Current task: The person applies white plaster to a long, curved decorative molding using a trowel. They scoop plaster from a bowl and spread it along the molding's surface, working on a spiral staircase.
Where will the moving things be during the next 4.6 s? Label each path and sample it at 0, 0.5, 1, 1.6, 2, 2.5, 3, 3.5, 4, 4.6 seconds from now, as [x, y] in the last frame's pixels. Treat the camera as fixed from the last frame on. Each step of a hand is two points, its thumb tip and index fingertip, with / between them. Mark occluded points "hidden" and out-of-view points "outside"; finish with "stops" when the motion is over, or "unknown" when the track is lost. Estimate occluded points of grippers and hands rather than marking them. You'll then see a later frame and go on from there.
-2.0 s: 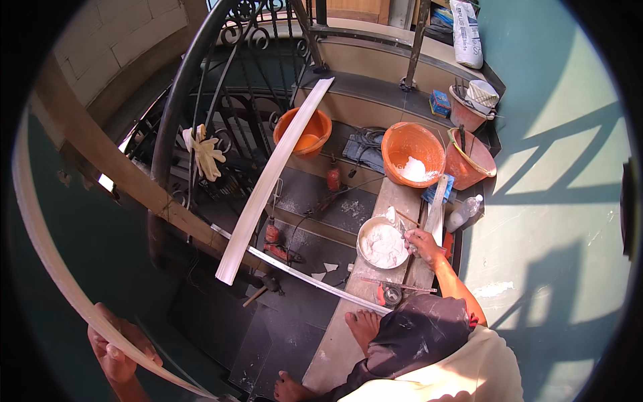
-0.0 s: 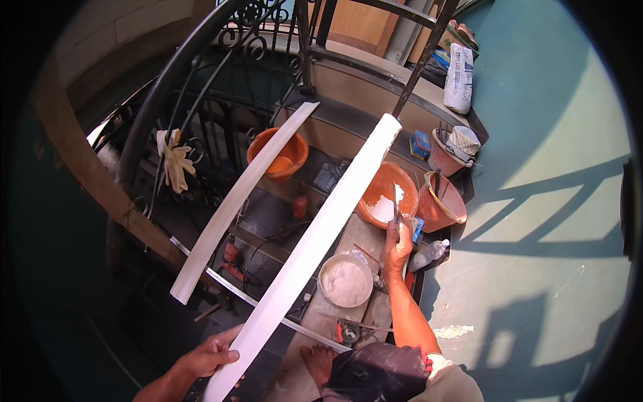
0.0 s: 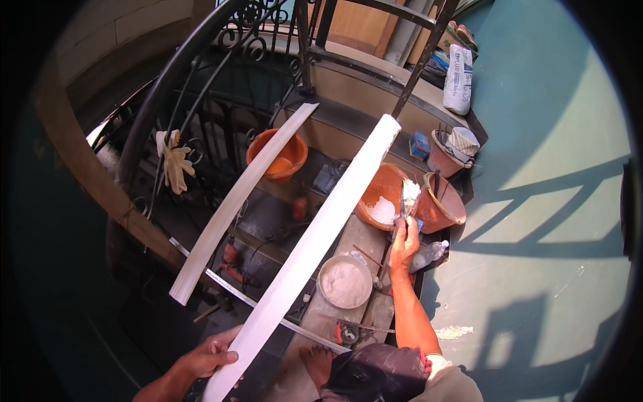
long white plaster molding: [304, 256] [311, 260] [305, 265] [307, 262] [300, 267] [295, 274] [292, 277] [300, 258] [302, 253] [270, 279]
metal putty knife: [407, 204] [400, 163] [397, 186] [411, 164] [430, 170] [392, 156] [400, 178] [380, 178] [374, 197] [359, 279]
left hand: [236, 356]/[250, 329] [234, 358]/[249, 333] [237, 355]/[251, 331] [239, 358]/[250, 332] [242, 355]/[246, 326] [248, 355]/[248, 325] [244, 356]/[247, 329] [239, 355]/[245, 330] [242, 352]/[247, 326] [234, 349]/[235, 321]
right hand: [400, 220]/[402, 211] [407, 172]/[399, 180] [402, 195]/[396, 202] [413, 176]/[407, 179] [430, 182]/[427, 183] [418, 157]/[407, 153] [402, 198]/[401, 193] [380, 189]/[373, 189] [369, 209]/[370, 201] [370, 280]/[372, 277]

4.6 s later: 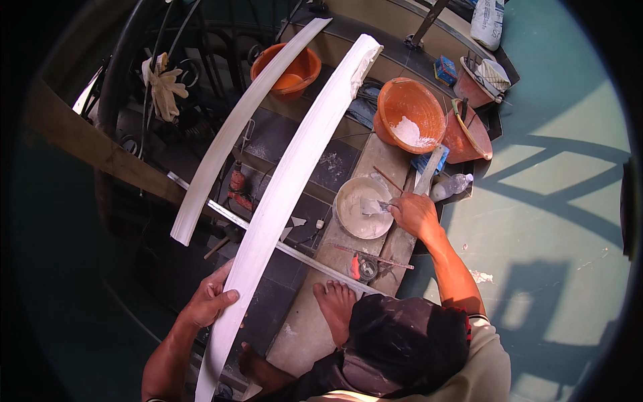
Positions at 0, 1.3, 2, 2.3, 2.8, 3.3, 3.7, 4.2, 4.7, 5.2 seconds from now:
long white plaster molding: [280, 206] [300, 214] [302, 212] [305, 212] [299, 206] [301, 206] [273, 215] [272, 219] [286, 214] [299, 210]
metal putty knife: [381, 206] [390, 129] [363, 170] [377, 141] [345, 184] [375, 131] [373, 200] [354, 206] [375, 174] [348, 170]
left hand: [240, 294]/[242, 258] [258, 287]/[263, 259] [262, 284]/[268, 254] [265, 283]/[272, 254] [262, 280]/[269, 251] [262, 280]/[268, 250] [251, 274]/[249, 243] [253, 272]/[250, 246] [271, 252]/[270, 230] [283, 243]/[286, 219]
right hand: [393, 209]/[395, 205] [383, 147]/[387, 139] [364, 184]/[370, 166] [368, 151]/[378, 129] [348, 202]/[351, 181] [372, 152]/[378, 131] [390, 203]/[387, 198] [364, 202]/[365, 199] [383, 188]/[379, 182] [344, 188]/[349, 168]

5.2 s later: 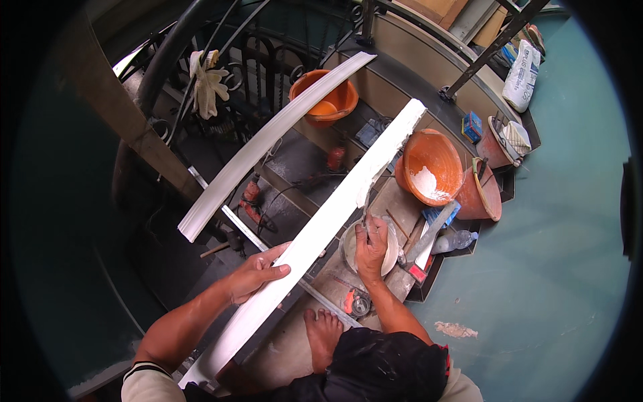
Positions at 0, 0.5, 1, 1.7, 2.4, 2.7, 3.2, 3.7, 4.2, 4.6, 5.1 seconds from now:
long white plaster molding: [311, 241] [308, 238] [312, 236] [317, 229] [307, 237] [303, 244] [306, 240] [308, 236] [329, 218] [333, 216] [318, 224]
metal putty knife: [365, 213] [350, 230] [377, 193] [415, 164] [390, 166] [385, 169] [386, 167] [425, 159] [402, 187] [411, 170] [404, 202]
left hand: [291, 269]/[297, 246] [289, 263]/[298, 240] [291, 267]/[297, 242] [283, 278]/[290, 251] [285, 277]/[283, 243] [287, 279]/[286, 246] [287, 280]/[287, 249] [283, 279]/[287, 253] [284, 279]/[291, 251] [286, 281]/[293, 251] [283, 279]/[287, 248]
right hand: [357, 229]/[366, 211] [350, 249]/[355, 234] [371, 212]/[378, 193] [406, 187]/[418, 169] [417, 179]/[408, 168] [412, 173]/[405, 169] [411, 179]/[405, 169] [431, 181]/[433, 167] [395, 203]/[408, 194] [402, 187]/[417, 179] [411, 218]/[412, 209]

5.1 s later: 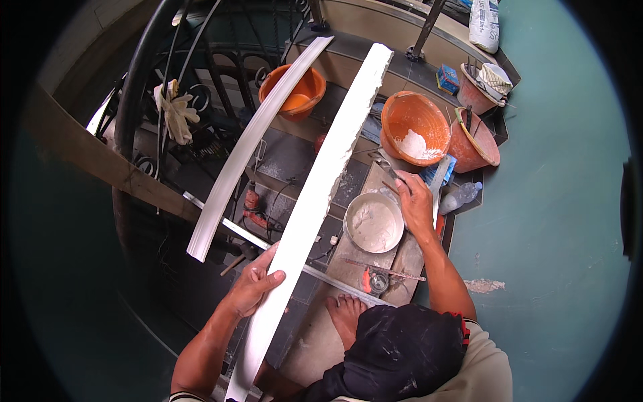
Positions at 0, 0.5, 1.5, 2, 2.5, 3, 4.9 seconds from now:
long white plaster molding: [306, 213] [293, 224] [317, 208] [313, 202] [319, 196] [316, 192] [309, 185]
metal putty knife: [388, 169] [366, 229] [362, 175] [351, 197] [354, 176] [354, 196] [350, 209]
left hand: [285, 274]/[284, 244] [280, 269]/[278, 242] [312, 218]/[314, 200] [311, 201]/[316, 184] [314, 195]/[322, 180] [310, 193]/[317, 178] [304, 199]/[306, 180]
right hand: [399, 182]/[398, 173] [371, 221]/[375, 218] [360, 191]/[362, 184] [349, 209]/[354, 201] [348, 188]/[355, 179] [352, 216]/[361, 205] [354, 231]/[356, 219]

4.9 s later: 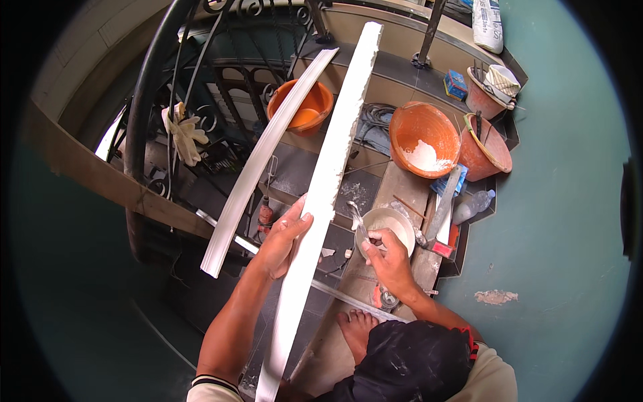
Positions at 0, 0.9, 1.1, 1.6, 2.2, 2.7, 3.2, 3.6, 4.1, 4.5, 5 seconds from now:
long white plaster molding: [320, 201] [307, 202] [310, 201] [286, 203] [285, 202] [313, 195] [312, 193] [306, 196] [304, 199] [308, 197] [301, 181]
metal putty knife: [361, 223] [330, 203] [327, 204] [391, 220] [375, 233] [374, 186] [339, 190] [331, 235] [345, 191] [347, 168] [351, 147]
left hand: [313, 216]/[316, 195] [299, 204]/[306, 187] [302, 206]/[312, 187] [279, 201]/[285, 185] [279, 193]/[281, 179] [310, 164]/[314, 152] [307, 159]/[318, 147] [301, 155]/[309, 142] [298, 156]/[308, 144] [301, 159]/[311, 147] [295, 159]/[302, 147]
right hand: [365, 246]/[367, 233] [341, 219]/[340, 206] [337, 220]/[335, 211] [408, 226]/[405, 218] [383, 228]/[387, 226] [381, 208]/[382, 194] [342, 207]/[345, 196] [343, 245]/[337, 238] [355, 209]/[351, 200] [359, 184]/[355, 173] [357, 174]/[360, 163]

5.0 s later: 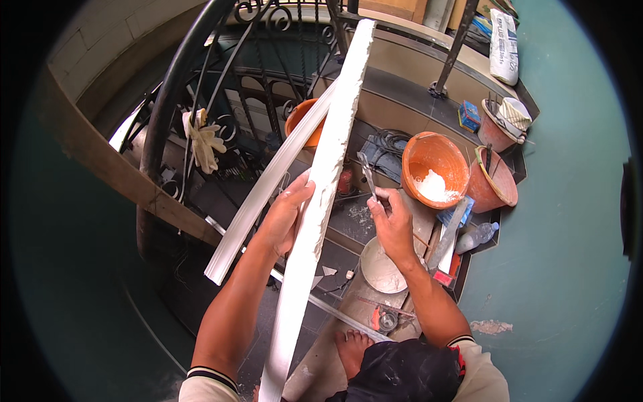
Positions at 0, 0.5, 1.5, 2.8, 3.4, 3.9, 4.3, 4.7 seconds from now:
long white plaster molding: [318, 205] [313, 195] [309, 208] [282, 223] [324, 208] [331, 203] [326, 206] [324, 204]
metal putty knife: [369, 177] [373, 161] [350, 208] [386, 268] [366, 235] [351, 252] [349, 264] [370, 218]
left hand: [315, 183]/[322, 171] [308, 181]/[313, 171] [306, 177]/[316, 165] [277, 152]/[287, 151] [323, 147]/[333, 148] [331, 142]/[342, 144] [322, 142]/[335, 143] [320, 141]/[334, 142]
right hand: [372, 204]/[375, 193] [383, 187]/[382, 178] [350, 229]/[357, 217] [395, 265]/[397, 264] [370, 252]/[372, 239] [353, 262]/[355, 251] [360, 272]/[361, 266] [375, 234]/[377, 225]

